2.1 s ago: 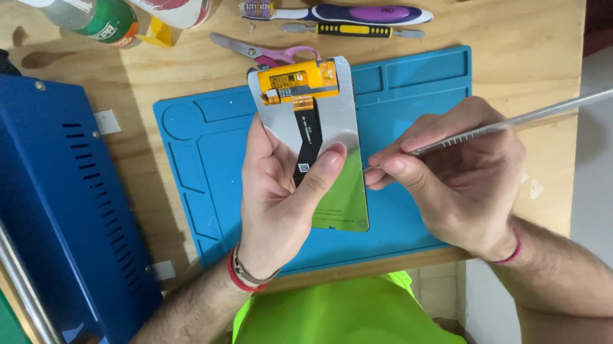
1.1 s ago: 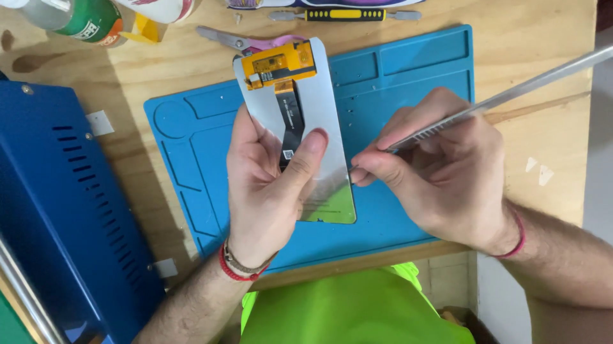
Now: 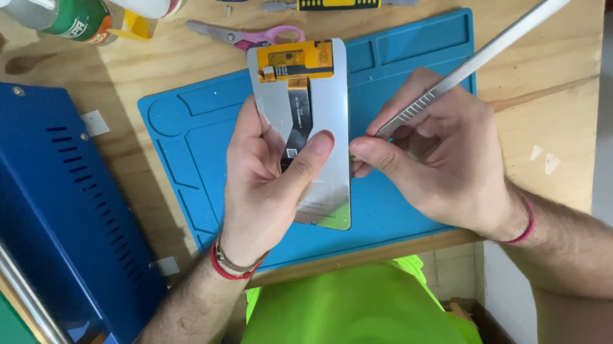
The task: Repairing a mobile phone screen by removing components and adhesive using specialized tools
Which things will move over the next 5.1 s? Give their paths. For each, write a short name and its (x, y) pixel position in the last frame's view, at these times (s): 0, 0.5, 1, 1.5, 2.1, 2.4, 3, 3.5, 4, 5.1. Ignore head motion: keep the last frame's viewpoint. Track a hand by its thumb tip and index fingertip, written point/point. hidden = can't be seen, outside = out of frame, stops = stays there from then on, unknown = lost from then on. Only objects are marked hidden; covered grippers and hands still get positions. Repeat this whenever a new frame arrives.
phone screen panel with orange flex cable: (305, 136) (303, 133) (297, 127) (298, 130) (301, 134) (300, 134) (300, 146) (281, 136) (258, 133) (299, 140)
metal scalpel: (450, 82) (463, 87) (457, 92) (470, 104) (461, 99) (453, 100) (477, 85) (436, 116) (384, 182) (463, 86)
left hand: (323, 138)/(301, 97) (320, 132)/(302, 97) (313, 130)/(293, 98) (317, 132)/(296, 104) (319, 133)/(302, 102) (319, 136)/(305, 101) (309, 154)/(311, 98) (296, 150)/(287, 86) (296, 147)/(249, 135) (315, 144)/(302, 107)
right hand: (354, 149)/(372, 135) (359, 149)/(385, 128) (354, 160)/(376, 139) (356, 161)/(380, 135) (354, 162)/(380, 137) (353, 169)/(372, 148) (394, 136)/(409, 120) (381, 167)/(367, 160) (341, 177)/(342, 181) (473, 69)/(401, 105)

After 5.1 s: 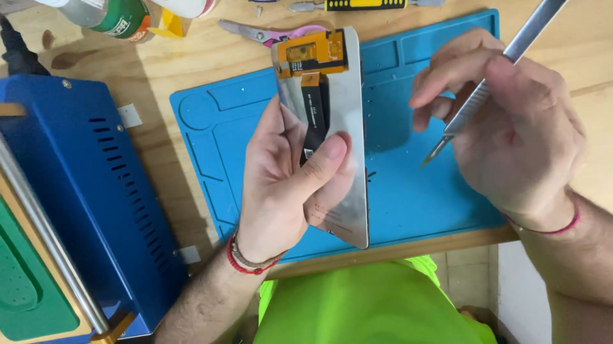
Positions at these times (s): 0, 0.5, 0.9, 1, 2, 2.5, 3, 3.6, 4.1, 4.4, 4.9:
phone screen panel with orange flex cable: (326, 136) (315, 130) (300, 119) (301, 120) (306, 122) (308, 120) (305, 121) (296, 120) (297, 120) (293, 118) (285, 115)
metal scalpel: (488, 86) (480, 86) (472, 108) (474, 111) (471, 99) (469, 106) (468, 108) (462, 109) (471, 112) (465, 114) (465, 120)
left hand: (341, 139)/(330, 104) (329, 131)/(318, 96) (317, 124)/(292, 94) (318, 124)/(293, 99) (327, 127)/(299, 97) (326, 127)/(303, 95) (327, 128)/(297, 92) (327, 131)/(288, 92) (326, 131)/(286, 88) (322, 128)/(284, 86) (315, 122)/(284, 82)
right hand: (499, 69)/(426, 104) (429, 131)/(427, 123) (385, 168)/(403, 139) (387, 167)/(404, 140) (383, 170)/(398, 143) (384, 169)/(403, 142) (380, 170)/(396, 145) (378, 170)/(394, 145) (380, 168)/(398, 143) (377, 171)/(392, 147) (380, 173)/(397, 149)

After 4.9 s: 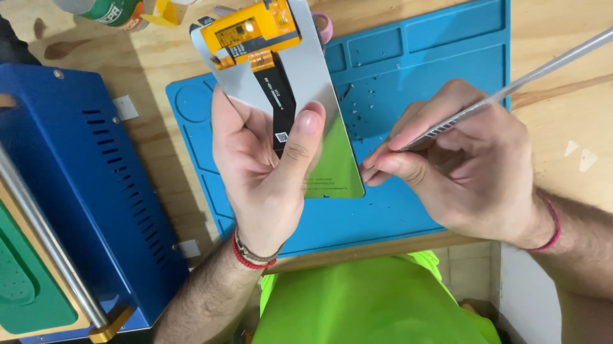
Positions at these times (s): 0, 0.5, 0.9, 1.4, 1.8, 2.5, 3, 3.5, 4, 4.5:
phone screen panel with orange flex cable: (284, 103) (283, 103) (264, 99) (281, 102) (281, 103) (280, 102) (288, 101) stops
left hand: (316, 110)/(283, 67) (312, 110)/(277, 62) (290, 103)/(261, 77) (309, 106)/(285, 63) (310, 108)/(278, 70) (311, 106)/(278, 63) (314, 105)/(285, 64) (313, 103)/(289, 62) (317, 107)/(291, 61) (317, 111)/(284, 57)
right hand: (384, 165)/(402, 140) (379, 166)/(398, 139) (369, 170)/(379, 153) (384, 165)/(403, 141) (379, 168)/(398, 145) (377, 168)/(394, 143) (377, 165)/(393, 143) (376, 169)/(393, 147) stops

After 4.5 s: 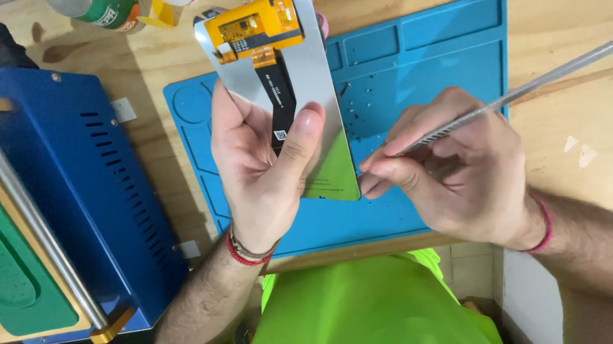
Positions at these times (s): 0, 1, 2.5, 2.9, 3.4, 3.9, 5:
phone screen panel with orange flex cable: (283, 101) (286, 102) (292, 102) (278, 98) (279, 120) (264, 116) (295, 119)
metal scalpel: (476, 114) (472, 120) (480, 118) (457, 114) (451, 106) (395, 197) (469, 109)
left hand: (314, 111)/(281, 58) (313, 109)/(284, 62) (319, 106)/(297, 67) (299, 108)/(275, 76) (290, 130)/(280, 97) (300, 133)/(253, 127) (312, 114)/(283, 76)
right hand: (378, 171)/(394, 147) (375, 174)/(385, 155) (375, 175)/(380, 163) (366, 182)/(370, 167) (412, 139)/(416, 145) (370, 179)/(370, 185) (419, 111)/(411, 123)

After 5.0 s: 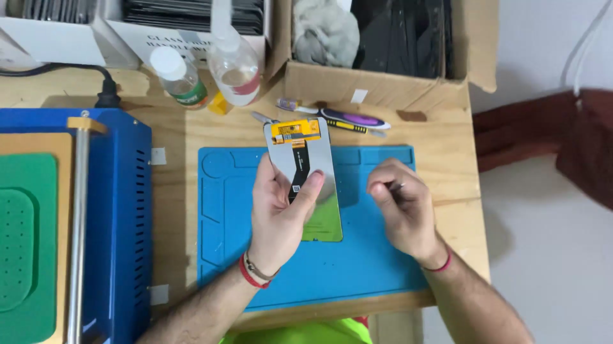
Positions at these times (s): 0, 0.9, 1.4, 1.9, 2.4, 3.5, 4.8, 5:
phone screen panel with orange flex cable: (306, 179) (295, 180) (310, 178) (312, 181) (307, 183) (325, 189) (352, 215) (352, 231)
metal scalpel: (395, 187) (376, 219) (364, 213) (357, 215) (373, 197) (379, 200) (444, 165) (425, 157)
left hand: (318, 176)/(303, 156) (305, 176)/(291, 168) (317, 180)/(299, 186) (321, 187)/(300, 194) (318, 178)/(300, 177) (335, 185)/(323, 168) (342, 194)/(341, 190) (361, 208)/(357, 220)
right hand: (372, 185)/(367, 193) (339, 220)/(342, 224) (339, 216)/(341, 221) (340, 214)/(350, 225) (359, 196)/(366, 200) (357, 204)/(362, 215) (481, 148)/(431, 162) (453, 154)/(422, 159)

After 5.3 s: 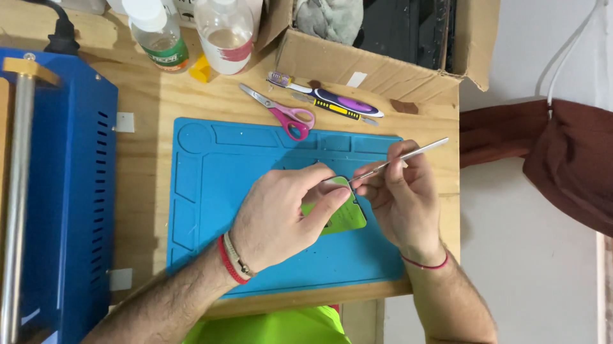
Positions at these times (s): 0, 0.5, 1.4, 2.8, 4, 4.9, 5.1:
phone screen panel with orange flex cable: (328, 208) (308, 211) (288, 199) (287, 199) (293, 205) (294, 201) (294, 200)
metal scalpel: (398, 159) (413, 161) (427, 172) (424, 171) (423, 163) (422, 169) (422, 169)
left hand: (347, 192)/(327, 203) (334, 229)/(346, 171) (326, 188)/(348, 158) (324, 188)/(347, 155) (320, 216)/(350, 155) (322, 192)/(351, 153) (330, 183)/(352, 153)
right hand: (395, 164)/(392, 162) (386, 174)/(388, 167) (366, 184)/(371, 185) (367, 181)/(371, 183) (362, 179)/(369, 177) (364, 184)/(370, 180) (364, 186)/(370, 181)

